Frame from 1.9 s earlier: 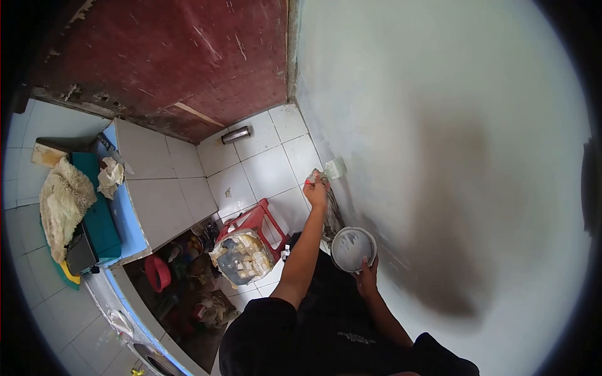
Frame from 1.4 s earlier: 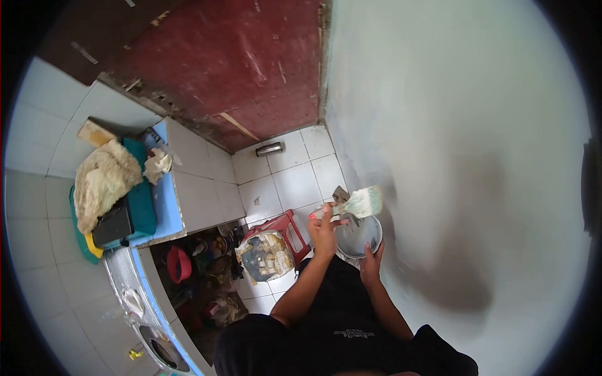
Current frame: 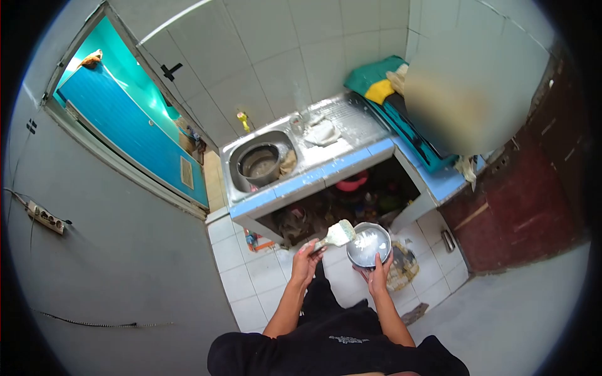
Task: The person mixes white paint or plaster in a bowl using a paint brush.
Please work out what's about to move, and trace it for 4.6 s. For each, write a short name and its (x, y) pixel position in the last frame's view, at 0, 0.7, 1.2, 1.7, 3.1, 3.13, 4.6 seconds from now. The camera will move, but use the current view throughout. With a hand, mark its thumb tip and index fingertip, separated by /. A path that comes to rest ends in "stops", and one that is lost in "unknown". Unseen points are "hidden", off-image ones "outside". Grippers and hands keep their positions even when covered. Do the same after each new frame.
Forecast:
paint brush: (333, 238) (275, 187) (290, 168) (298, 154) (298, 167) stops
small metal bowl: (369, 245) (310, 185) (314, 162) (310, 156) stops
left hand: (312, 244)/(318, 240) (269, 191)/(272, 196) (287, 173)/(283, 173) (296, 159)/(292, 157) (298, 174)/(291, 170) (298, 173)/(291, 169) (335, 136)/(332, 129)
right hand: (378, 255)/(387, 247) (327, 185)/(332, 183) (327, 159)/(334, 163) (320, 153)/(328, 152) (333, 121)/(335, 124) (333, 121)/(335, 124) (316, 111)/(317, 112)

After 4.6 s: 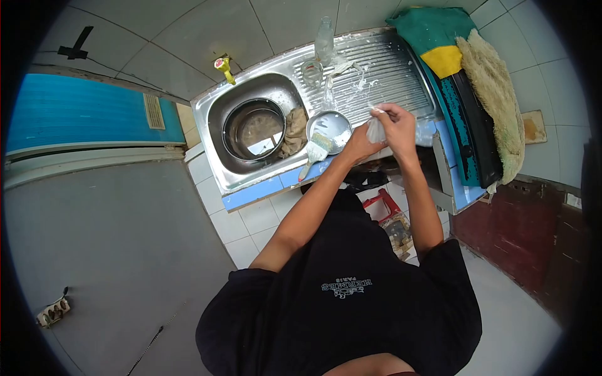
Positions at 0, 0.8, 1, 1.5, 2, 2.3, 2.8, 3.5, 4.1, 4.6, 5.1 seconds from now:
plastic bag of white paint: (377, 134) (363, 173) (362, 173) (357, 173) (356, 174) (357, 172) (356, 171) (355, 172) stops
left hand: (387, 144)/(381, 123) (358, 152)/(367, 153) (356, 153)/(366, 153) (351, 152)/(362, 153) (350, 152)/(360, 155) (351, 151)/(362, 156) (352, 152)/(364, 156) (352, 155)/(363, 157) (349, 157)/(361, 158) (349, 162)/(360, 163) (351, 163)/(362, 164)
right hand: (374, 111)/(374, 109) (337, 135)/(342, 132) (336, 138)/(341, 133) (335, 138)/(342, 132) (336, 140)/(345, 137) (338, 139)/(346, 137) (338, 139)/(346, 138) (338, 140)/(347, 141) (332, 142)/(346, 145) (335, 147)/(346, 149) (338, 145)/(349, 148)

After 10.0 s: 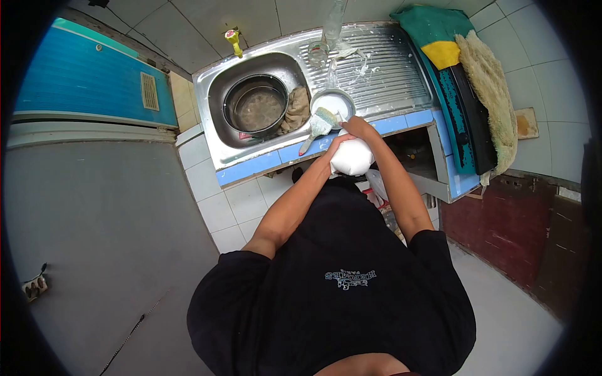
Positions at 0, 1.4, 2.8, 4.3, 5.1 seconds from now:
right hand: (338, 124)/(349, 127) (340, 122)/(351, 125) (339, 123)/(351, 127) (342, 114)/(343, 119) (343, 107)/(341, 112)

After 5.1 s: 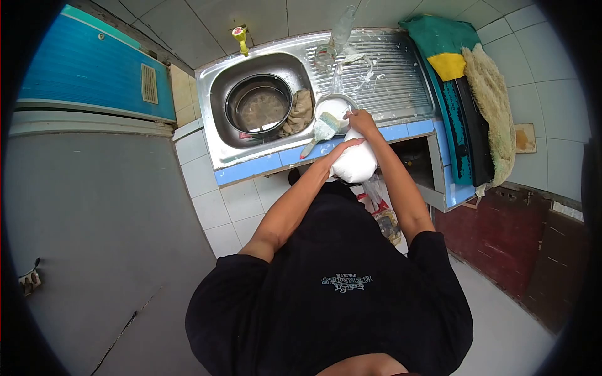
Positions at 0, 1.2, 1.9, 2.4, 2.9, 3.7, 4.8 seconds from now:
plastic bag of white paint: (355, 161) (357, 161) (357, 162) (358, 161) (361, 160) (412, 90) (368, 70)
left hand: (360, 139)/(366, 146) (365, 139)/(370, 146) (363, 140)/(368, 146) (364, 139)/(370, 145) (369, 141)/(371, 140) (424, 101)/(406, 80) (374, 75)/(370, 62)
right hand: (348, 113)/(345, 118) (346, 112)/(344, 117) (349, 113)/(346, 114) (350, 110)/(347, 113) (353, 107)/(349, 111) (437, 62)/(429, 65) (378, 62)/(377, 61)

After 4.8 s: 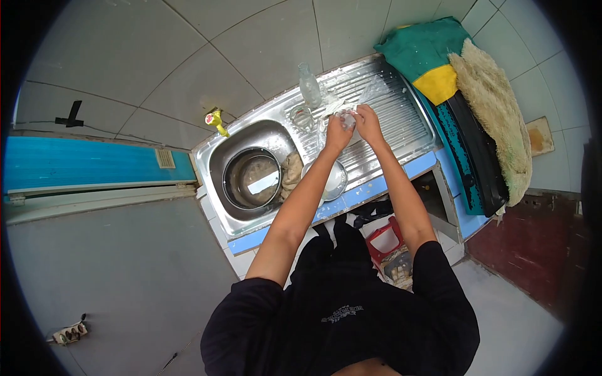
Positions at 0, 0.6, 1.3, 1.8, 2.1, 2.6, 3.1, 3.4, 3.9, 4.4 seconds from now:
paint brush: (312, 199) (312, 199) (312, 199) (312, 199) (312, 199) (312, 199) (311, 200) (311, 200) (293, 198) (294, 198)
clear glass mug: (301, 118) (301, 118) (301, 118) (301, 118) (301, 118) (301, 118) (301, 118) (302, 118) (311, 119) (341, 155)
left hand: (354, 126)/(346, 112) (351, 142)/(342, 126) (299, 204)/(288, 192) (296, 211)/(287, 200) (293, 209)/(284, 199) (299, 217)/(290, 204) (308, 217)/(301, 208) (304, 214)/(299, 207) (292, 213)/(286, 208) (294, 215)/(286, 209)
right hand: (353, 112)/(352, 110) (359, 130)/(351, 117) (352, 131)/(368, 114) (347, 123)/(352, 112) (346, 123)/(353, 111) (337, 125)/(343, 113) (305, 132)/(313, 127) (303, 130)/(305, 133) (316, 133)/(316, 133) (350, 170)/(350, 167)

